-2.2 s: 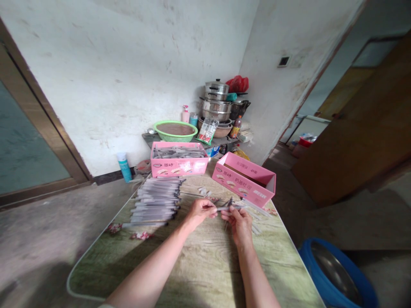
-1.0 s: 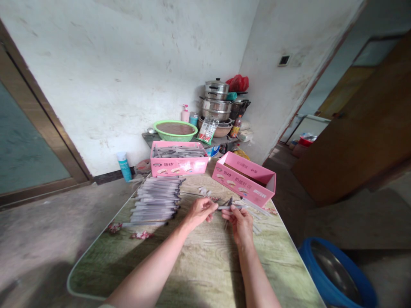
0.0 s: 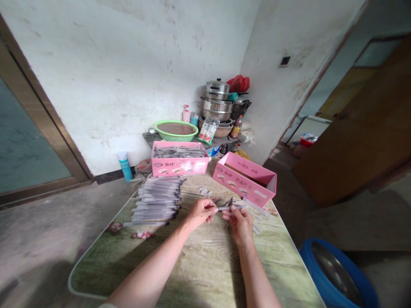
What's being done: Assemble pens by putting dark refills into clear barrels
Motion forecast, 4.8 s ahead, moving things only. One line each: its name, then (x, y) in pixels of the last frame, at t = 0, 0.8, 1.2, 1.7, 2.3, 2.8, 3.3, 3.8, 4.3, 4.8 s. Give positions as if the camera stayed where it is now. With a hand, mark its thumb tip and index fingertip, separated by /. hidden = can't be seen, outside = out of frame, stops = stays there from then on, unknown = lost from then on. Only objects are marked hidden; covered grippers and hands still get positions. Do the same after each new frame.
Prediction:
clear pen barrel: (229, 208) (232, 207) (230, 210) (232, 210) (220, 209) (214, 211) (216, 213) (222, 215) (164, 187) (158, 186)
small clear pen end cap: hidden hidden hidden (202, 202) (205, 198) (205, 200) (208, 204) (215, 204) hidden hidden
left hand: (220, 208)/(216, 211) (205, 203)/(210, 190) (201, 204)/(206, 200) (200, 208)/(203, 202) (203, 200)/(204, 198) (207, 199)/(208, 199) (212, 200)/(212, 201) (217, 201)/(219, 202) (173, 181)/(175, 180) (146, 187)/(146, 184)
right hand: (232, 206)/(234, 210) (233, 206)/(236, 211) (229, 209)/(230, 210) (231, 207)/(228, 207) (223, 212)/(220, 211) (220, 214)/(216, 213) (220, 214)/(217, 215) (226, 216)/(225, 218) (237, 205)/(233, 206) (254, 213)/(253, 215)

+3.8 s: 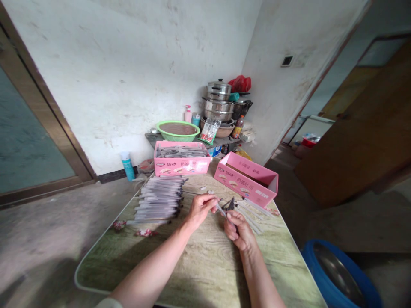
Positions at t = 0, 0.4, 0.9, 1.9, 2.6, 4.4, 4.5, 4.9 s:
clear pen barrel: (223, 214) (167, 186) (160, 185) hidden hidden hidden hidden hidden
left hand: (219, 200)/(220, 202) (175, 180)/(177, 179) (149, 186)/(149, 183) (206, 195)/(211, 195) (210, 207)/(210, 207) (222, 217)/(233, 210) (222, 217)/(233, 212) (218, 218)/(223, 225)
right hand: (227, 215)/(226, 217) (239, 204)/(234, 205) (255, 213)/(254, 215) (253, 208)/(253, 213) (248, 208)/(248, 209) (253, 209)/(254, 209) (253, 209)/(254, 210) (250, 208)/(251, 211)

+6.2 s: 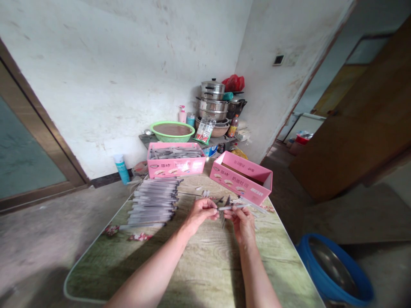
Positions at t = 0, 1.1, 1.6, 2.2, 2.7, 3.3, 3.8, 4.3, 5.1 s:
clear pen barrel: (232, 207) (230, 208) (230, 207) (230, 207) (230, 207) (235, 207) (228, 210) (217, 208) (214, 211)
left hand: (219, 210)/(216, 209) (220, 209)/(215, 212) (219, 207)/(215, 214) (221, 211)/(216, 209) (218, 206)/(216, 214) (196, 198)/(196, 198) (199, 199)/(201, 198) (206, 199)/(207, 199) (207, 200)/(209, 200)
right hand: (232, 207)/(234, 208) (231, 207)/(233, 208) (230, 207)/(233, 209) (231, 207)/(233, 209) (230, 207)/(233, 209) (234, 206)/(233, 206) (229, 207)/(224, 204) (221, 211)/(216, 209) (217, 215)/(213, 215)

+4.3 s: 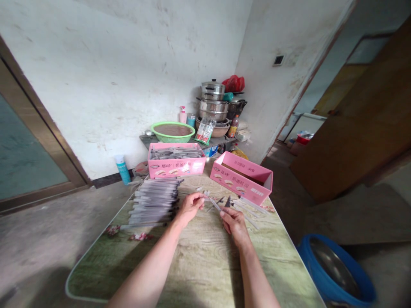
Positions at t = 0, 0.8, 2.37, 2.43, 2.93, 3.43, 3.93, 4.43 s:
clear pen barrel: (218, 208) (215, 211) (163, 182) (162, 182) (157, 181) (159, 182) hidden hidden
left hand: (206, 199)/(207, 199) (208, 200)/(209, 200) (166, 186)/(176, 179) (167, 186)/(176, 179) (147, 181)/(141, 176) unknown
right hand: (221, 211)/(216, 209) (218, 215)/(213, 215) (252, 209)/(251, 210) (251, 210)/(250, 210) (248, 210)/(246, 210) (248, 217)/(247, 216) (246, 207)/(248, 214) (240, 207)/(242, 213)

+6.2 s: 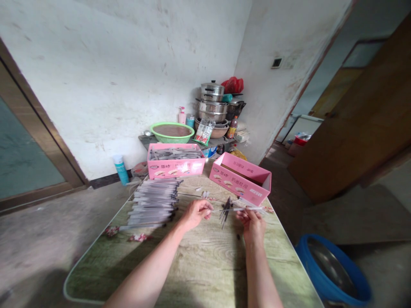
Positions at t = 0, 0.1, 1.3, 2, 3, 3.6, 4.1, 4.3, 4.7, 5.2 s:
clear pen barrel: (248, 209) (245, 209) (240, 208) (233, 208) (231, 208) (232, 208) (231, 208) (231, 208) (237, 207) (234, 209)
left hand: (213, 213)/(213, 212) (215, 214)/(215, 212) (222, 217)/(222, 212) (222, 214)/(218, 210) (220, 209)/(217, 209) (218, 205)/(216, 213) (219, 207)/(216, 215) (221, 211)/(216, 210) (210, 204)/(212, 197) (204, 204)/(209, 196)
right hand: (245, 208)/(248, 209) (242, 208)/(244, 209) (241, 208)/(242, 208) (234, 208)/(234, 209) (232, 207)/(233, 209) (232, 206)/(233, 209) (232, 207)/(233, 209) (232, 207)/(233, 209) (236, 206)/(237, 209) (233, 207)/(232, 209)

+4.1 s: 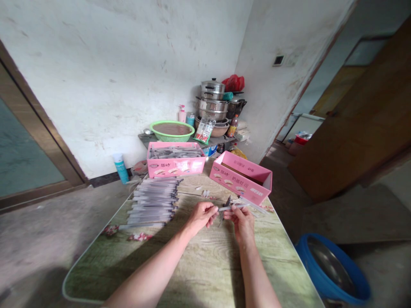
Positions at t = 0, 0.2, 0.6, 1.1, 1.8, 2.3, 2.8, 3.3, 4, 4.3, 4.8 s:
clear pen barrel: (231, 207) (232, 207) (237, 207) (234, 208) (226, 211) (213, 209) (217, 212) (221, 217) (154, 182) (158, 181) (158, 181)
small clear pen end cap: hidden hidden hidden hidden (204, 197) (205, 198) (209, 202) (213, 205) hidden hidden hidden
left hand: (219, 207)/(217, 214) (221, 210)/(217, 210) (210, 203)/(212, 196) (204, 203)/(209, 195) (204, 198)/(204, 195) (206, 197)/(204, 195) (211, 201)/(208, 200) (214, 201)/(212, 202) (144, 180)/(142, 178) (141, 184)/(137, 181) (144, 185)/(142, 178)
right hand: (232, 206)/(233, 209) (232, 206)/(233, 209) (236, 206)/(237, 208) (233, 206)/(233, 208) (227, 207)/(221, 209) (217, 213)/(215, 222) (219, 213)/(217, 223) (223, 214)/(217, 219) (243, 205)/(240, 206) (254, 211)/(255, 204) (246, 214)/(250, 209)

